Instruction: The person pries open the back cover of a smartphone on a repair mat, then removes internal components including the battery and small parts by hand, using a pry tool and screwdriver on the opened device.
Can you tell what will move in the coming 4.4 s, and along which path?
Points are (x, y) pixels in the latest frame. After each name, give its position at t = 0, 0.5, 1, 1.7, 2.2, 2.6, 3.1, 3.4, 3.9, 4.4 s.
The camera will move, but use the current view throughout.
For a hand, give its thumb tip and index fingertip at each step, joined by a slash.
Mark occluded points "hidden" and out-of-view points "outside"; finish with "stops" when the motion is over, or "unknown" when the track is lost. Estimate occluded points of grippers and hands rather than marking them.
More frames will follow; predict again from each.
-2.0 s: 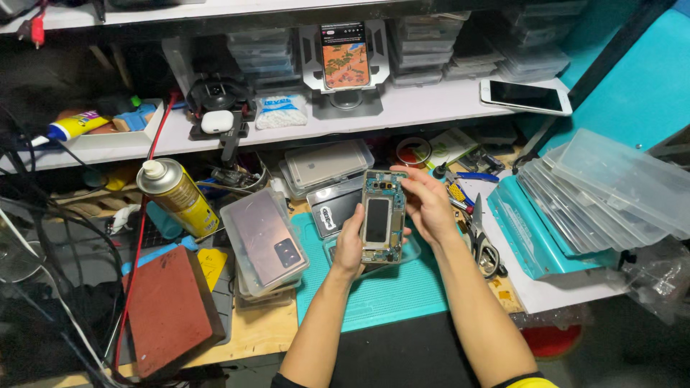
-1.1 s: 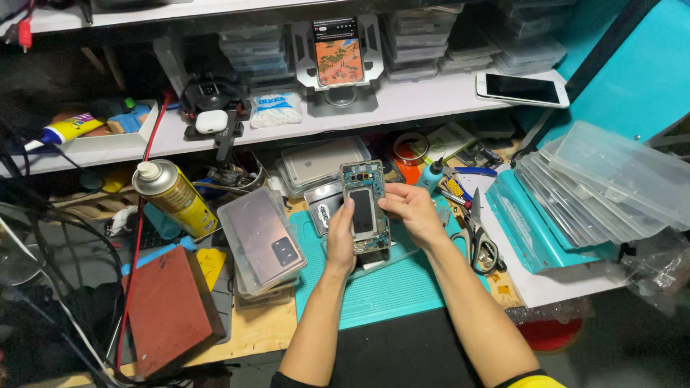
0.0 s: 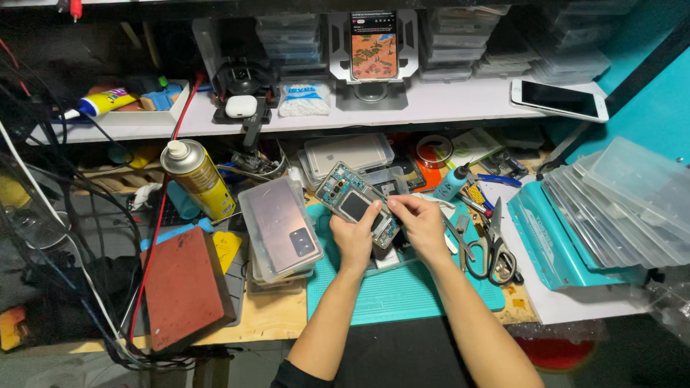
opened smartphone with exposed circuit board: (357, 205) (357, 204) (370, 213) (378, 216) (373, 214) (363, 197) (365, 198) (364, 199) (363, 195) (363, 185)
left hand: (377, 203)/(370, 201) (374, 204)/(369, 202) (378, 206)/(373, 192) (382, 211)/(385, 203) (378, 208)/(377, 195) (375, 197)/(361, 187) (381, 198)/(366, 189) (380, 198)/(366, 189) (378, 194)/(364, 186) (383, 194)/(367, 183)
right hand: (392, 203)/(387, 200) (388, 204)/(386, 199) (405, 215)/(402, 200) (405, 229)/(400, 219) (405, 227)/(398, 213) (402, 200)/(393, 203) (395, 205)/(391, 205) (393, 206)/(391, 205) (394, 201)/(389, 200) (390, 194)/(387, 196)

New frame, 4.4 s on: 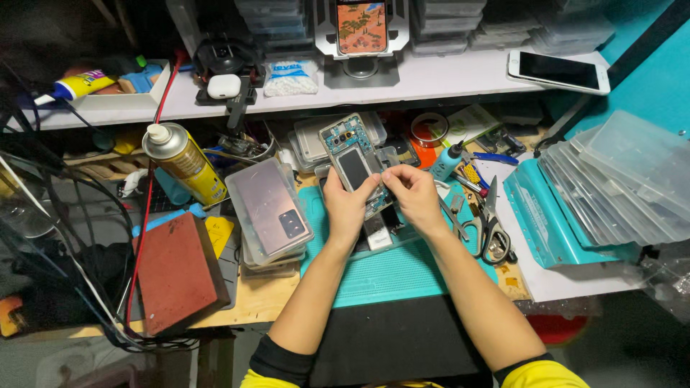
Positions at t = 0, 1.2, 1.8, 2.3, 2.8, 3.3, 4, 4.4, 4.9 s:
opened smartphone with exposed circuit board: (357, 166) (348, 168) (342, 174) (347, 172) (354, 170) (354, 167) (369, 185) (377, 190) (380, 188)
left hand: (376, 175)/(361, 163) (368, 174)/(349, 160) (363, 184)/(345, 171) (367, 180)/(350, 170) (370, 177)/(357, 165) (368, 177)/(359, 162) (356, 167)/(357, 156) (360, 169)/(363, 164) (346, 154)/(354, 158)
right hand: (385, 174)/(381, 177) (378, 181)/(372, 179) (371, 190)/(367, 188) (377, 185)/(374, 183) (381, 183)/(379, 184) (380, 178)/(379, 180) (387, 181)/(384, 180) (396, 187)/(394, 184) (425, 180)/(416, 177)

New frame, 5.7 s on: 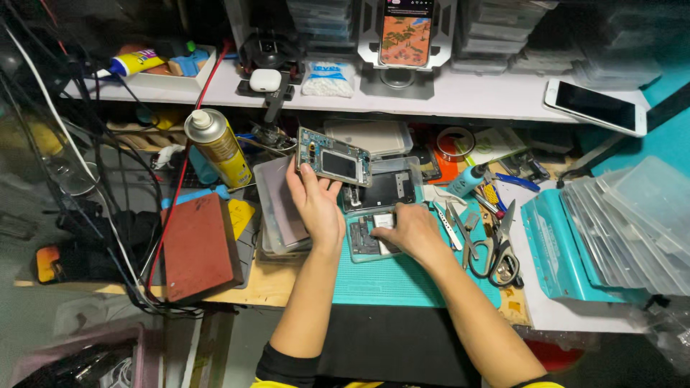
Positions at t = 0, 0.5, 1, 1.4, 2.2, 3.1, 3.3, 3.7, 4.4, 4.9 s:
opened smartphone with exposed circuit board: (333, 158) (355, 163) (347, 165) (368, 176) (394, 191) (396, 194) (394, 194) (398, 191) (378, 197) (388, 198)
white phone battery: (385, 231) (390, 227) (441, 204) (463, 198) (402, 198) (398, 198) (395, 199) (398, 196) (373, 200) (383, 201)
left hand: (302, 168)/(302, 152) (326, 166)/(325, 155) (322, 165)/(321, 153) (362, 182)/(353, 160) (382, 198)/(390, 179) (387, 196)/(396, 182) (385, 197)/(394, 185) (388, 195)/(397, 183) (380, 197)/(375, 184) (392, 200)/(386, 188)
right hand: (375, 233)/(396, 221) (382, 233)/(401, 221) (453, 194)/(424, 188) (471, 192)/(438, 181) (407, 202)/(407, 187) (401, 199)/(407, 187) (400, 199)/(407, 188) (402, 196)/(410, 186) (398, 201)/(402, 186) (395, 213)/(396, 206)

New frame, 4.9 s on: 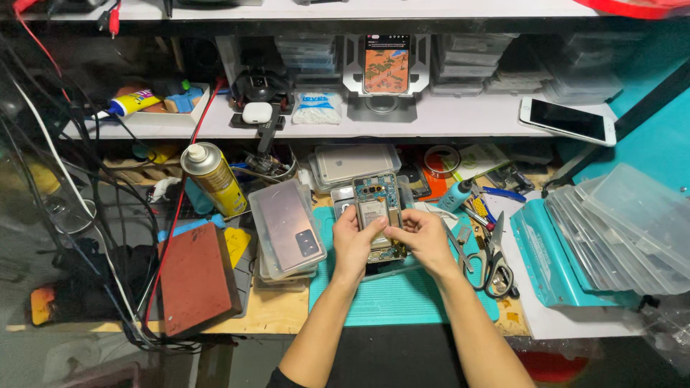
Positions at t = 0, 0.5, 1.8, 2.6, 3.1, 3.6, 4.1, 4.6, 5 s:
white phone battery: (374, 221) (377, 219) (383, 228) (383, 230) (382, 229) (382, 229) (383, 229) (384, 231) (372, 222)
right hand: (387, 232)/(389, 225) (388, 231)/(389, 215) (399, 208)/(394, 197) (398, 207)/(393, 199) (396, 205)/(392, 199) (395, 207)/(391, 201) (395, 208)/(393, 202) (396, 208)/(394, 201) (409, 204)/(402, 195)

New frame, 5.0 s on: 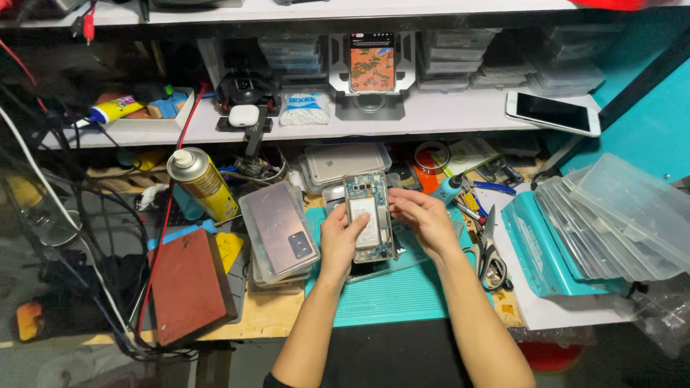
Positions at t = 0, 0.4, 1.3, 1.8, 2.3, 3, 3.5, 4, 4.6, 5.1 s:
opened smartphone with exposed circuit board: (370, 218) (330, 193) (373, 213) (380, 224) (381, 225) (378, 223) (379, 224) (382, 227) (326, 191) (303, 191)
white phone battery: (364, 221) (331, 200) (369, 218) (374, 228) (375, 229) (373, 227) (374, 228) (376, 231) (326, 196) (306, 197)
tiny dark phone component: hidden (402, 229) (413, 195) (411, 190) (393, 194) (387, 189) hidden hidden hidden hidden
left hand: (365, 214)/(365, 203) (335, 200)/(319, 185) (371, 209)/(369, 195) (381, 221)/(379, 207) (381, 221)/(378, 207) (380, 217)/(376, 204) (378, 217)/(377, 205) (382, 222)/(381, 209) (328, 198)/(316, 178) (308, 198)/(291, 180)
right hand: (400, 201)/(393, 193) (408, 228)/(405, 220) (424, 195)/(421, 192) (421, 190)/(418, 186) (399, 191)/(399, 186) (392, 200)/(390, 184) (397, 192)/(399, 177) (395, 193)/(390, 184) (396, 224)/(389, 209) (378, 267)/(375, 251)

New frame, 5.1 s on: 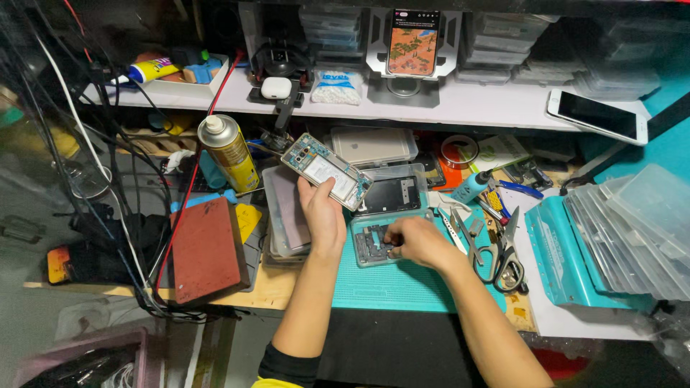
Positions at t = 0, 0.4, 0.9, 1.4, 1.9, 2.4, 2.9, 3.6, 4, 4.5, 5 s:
opened smartphone with exposed circuit board: (326, 171) (326, 171) (329, 173) (337, 173) (340, 170) (354, 173) (359, 178) (363, 177) (373, 168) stops
white phone battery: (328, 178) (329, 178) (331, 179) (337, 179) (338, 176) (353, 180) (357, 183) (361, 183) (372, 175) stops
black plastic speaker module: (370, 247) (374, 237) (386, 245) (381, 239) (398, 225) (435, 193) (441, 185) (467, 194) (407, 200) (400, 203) (401, 203)
black charging coil cover: (382, 235) (389, 232) (403, 230) (402, 223) (400, 229) (411, 231) stops
left hand: (330, 179)/(314, 160) (328, 179)/(314, 161) (331, 180)/(319, 160) (336, 185)/(326, 162) (349, 186)/(325, 156) (360, 184)/(345, 160) (369, 194)/(355, 165) (373, 194)/(361, 166) (376, 199)/(372, 160) (376, 200)/(379, 165) (377, 201)/(378, 162)
right hand: (391, 256)/(390, 240) (399, 241)/(398, 232) (411, 220)/(410, 212) (378, 254)/(396, 247) (408, 228)/(414, 229) (445, 200)/(441, 194) (448, 202)/(448, 183) (467, 191)/(456, 181) (431, 200)/(431, 192) (417, 201)/(417, 195) (419, 199)/(419, 194)

